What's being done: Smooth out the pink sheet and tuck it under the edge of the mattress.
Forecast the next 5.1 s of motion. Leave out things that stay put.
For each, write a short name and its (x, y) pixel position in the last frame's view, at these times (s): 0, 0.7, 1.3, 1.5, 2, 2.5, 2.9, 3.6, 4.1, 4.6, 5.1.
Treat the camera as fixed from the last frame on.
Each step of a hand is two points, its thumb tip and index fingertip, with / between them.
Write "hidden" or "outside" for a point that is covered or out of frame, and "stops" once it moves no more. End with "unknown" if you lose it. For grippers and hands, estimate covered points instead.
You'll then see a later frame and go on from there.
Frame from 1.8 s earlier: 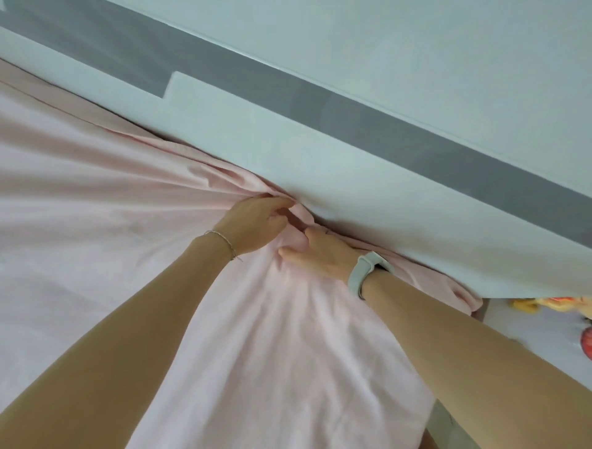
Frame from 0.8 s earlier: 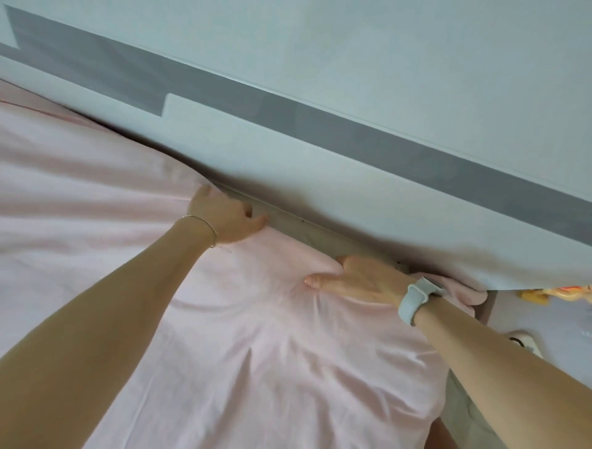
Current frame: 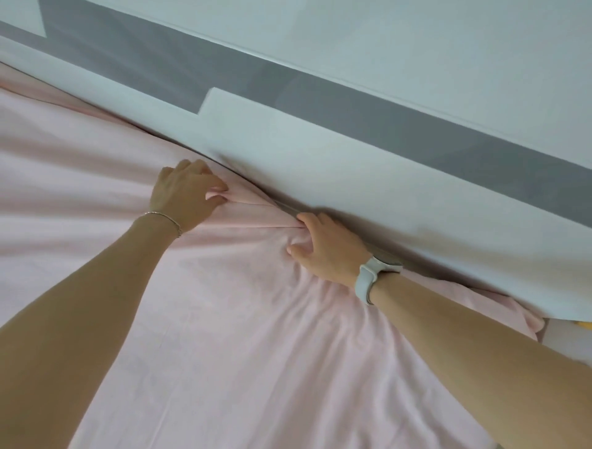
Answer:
pink bed sheet: (217, 292) (216, 287) (217, 291) (214, 291) (241, 309) (286, 326) (289, 343) (165, 328) (145, 295) (192, 323) (231, 288)
left hand: (224, 192)/(223, 183) (275, 209)/(282, 211) (284, 207)/(243, 225) (271, 195)/(240, 218) (325, 253)/(314, 228) (372, 294)/(362, 261) (365, 278)/(357, 257) (333, 305)/(326, 291) (281, 304)/(279, 246) (280, 286)/(290, 228) (305, 231)/(280, 207)
right hand: (290, 241)/(299, 213) (281, 251)/(303, 233) (290, 261)/(309, 264) (293, 257)/(316, 258) (323, 254)/(348, 257) (439, 311)/(448, 297) (461, 316)/(470, 305) (277, 245)/(305, 270) (310, 223)/(303, 212) (298, 256)/(289, 254) (341, 255)/(361, 257)

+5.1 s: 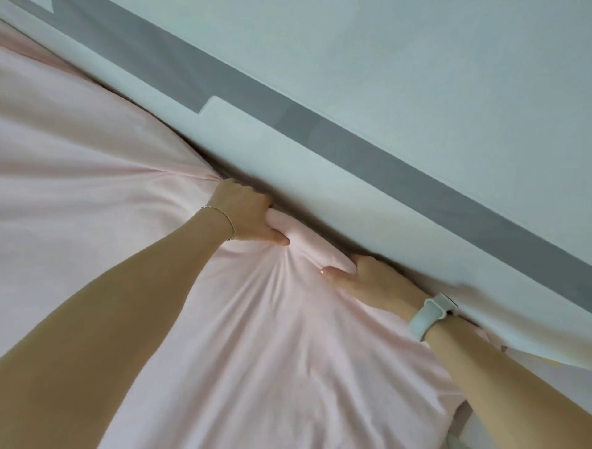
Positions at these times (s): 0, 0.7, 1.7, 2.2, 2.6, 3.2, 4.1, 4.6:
pink bed sheet: (213, 282) (236, 328) (309, 372) (303, 392) (286, 416) outside outside hidden
left hand: (291, 236)/(270, 208) (370, 338)/(364, 296) (447, 388)/(433, 338) (445, 432)/(428, 391) outside outside outside outside
right hand: (321, 265)/(341, 267) (453, 353)/(459, 336) (545, 358)/(530, 338) (498, 362)/(479, 345) (473, 384)/(454, 375) (447, 377)/(431, 370) (399, 379)/(380, 356) unknown

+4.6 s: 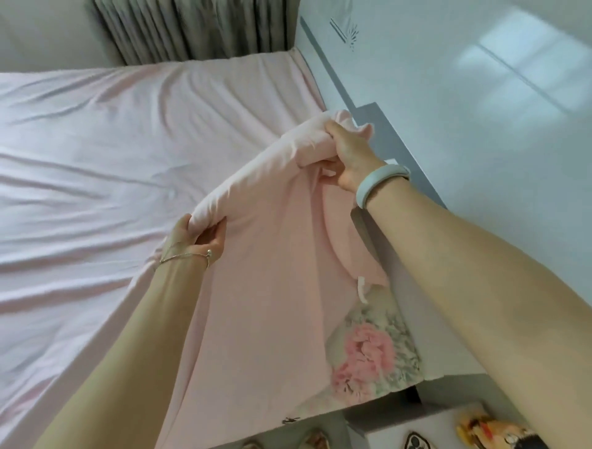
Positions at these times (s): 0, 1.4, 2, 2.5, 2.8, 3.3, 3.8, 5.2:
pink bed sheet: (166, 213) (286, 281) (266, 256) (251, 248) (252, 250) (262, 256) (266, 249) (260, 306)
left hand: (205, 208)/(209, 206) (378, 350)/(376, 357) (335, 281)/(337, 258) (328, 276)/(332, 242) (337, 285)/(350, 256) (352, 300)/(361, 273) (363, 296)/(370, 266) (246, 368)/(263, 372)
right hand: (322, 125)/(328, 133) (405, 292)/(402, 290) (422, 270)/(406, 281) (385, 262)/(377, 265) (386, 265)/(401, 277) (400, 249)/(379, 258) (350, 211)/(351, 213) (332, 336)/(320, 334)

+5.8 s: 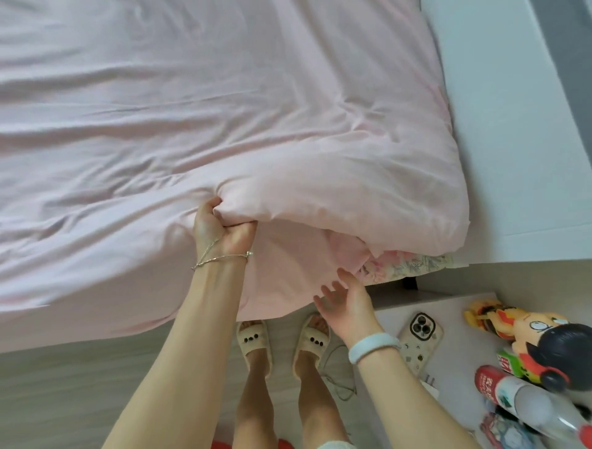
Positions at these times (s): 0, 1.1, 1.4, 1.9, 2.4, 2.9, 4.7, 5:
pink bed sheet: (222, 148) (214, 172) (207, 180) (134, 182) (78, 149) (109, 188) (88, 201) (116, 201)
left hand: (234, 193)/(246, 177) (254, 262)/(260, 260) (198, 290)/(200, 290) (45, 258)/(76, 274) (0, 210)/(55, 203) (29, 244)/(80, 230) (5, 319)/(8, 307) (101, 303)/(118, 298)
right hand: (332, 269)/(332, 266) (318, 281)/(316, 260) (283, 253)/(273, 251) (192, 231)/(177, 241) (144, 208)/(144, 209) (196, 274)/(181, 277) (173, 280)/(167, 279) (187, 291)/(186, 294)

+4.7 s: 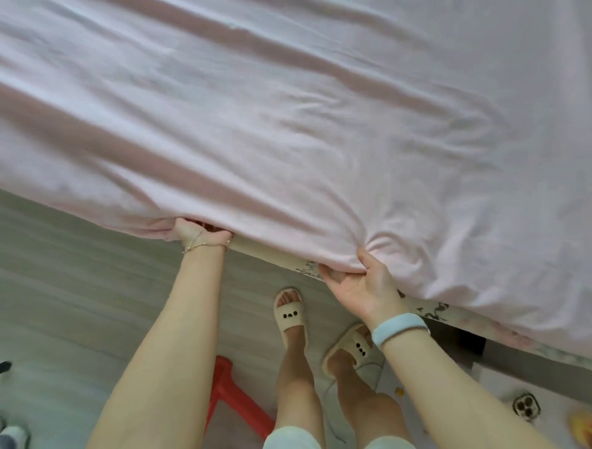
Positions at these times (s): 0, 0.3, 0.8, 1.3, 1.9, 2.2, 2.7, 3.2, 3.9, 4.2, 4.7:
pink bed sheet: (319, 139) (339, 150) (415, 161) (471, 183) (428, 145) (321, 113) (175, 92) (167, 94) (156, 73) (134, 52) (98, 63)
left hand: (194, 207)/(203, 198) (282, 237)/(292, 239) (411, 278)/(412, 276) (434, 292)/(441, 292) (321, 255)/(324, 259) (184, 217)/(190, 220) (95, 173)/(101, 179) (98, 169)/(104, 180) (69, 109)/(82, 121) (45, 56)/(38, 55) (44, 57)/(51, 66)
right hand: (352, 249)/(338, 243) (351, 264)/(347, 266) outside/(552, 294) outside (491, 312)/(476, 310) (309, 260)/(302, 262) (176, 187)/(179, 208) (179, 196)/(173, 204) (169, 133)/(176, 142) (178, 215)/(192, 210) (129, 149)/(120, 142)

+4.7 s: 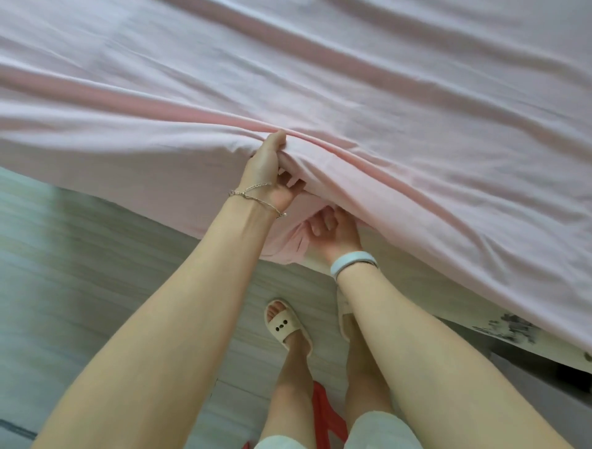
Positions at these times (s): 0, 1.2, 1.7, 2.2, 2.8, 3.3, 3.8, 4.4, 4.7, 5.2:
pink bed sheet: (328, 134) (258, 121) (238, 118) (165, 92) (104, 27) (73, 24) (41, 22) (44, 45) (43, 53) outside
left hand: (291, 133)/(291, 141) (188, 192)/(185, 175) (138, 193)/(148, 184) (63, 181)/(75, 179) (7, 54)/(11, 60) unknown
right hand: (326, 209)/(324, 205) (279, 179)/(264, 176) (283, 226)/(273, 225) (143, 189)/(151, 197) (105, 90)/(100, 99) (130, 169)/(165, 178) (67, 112)/(60, 104) (41, 125)/(46, 136) (24, 94)/(11, 104) (3, 84)/outside

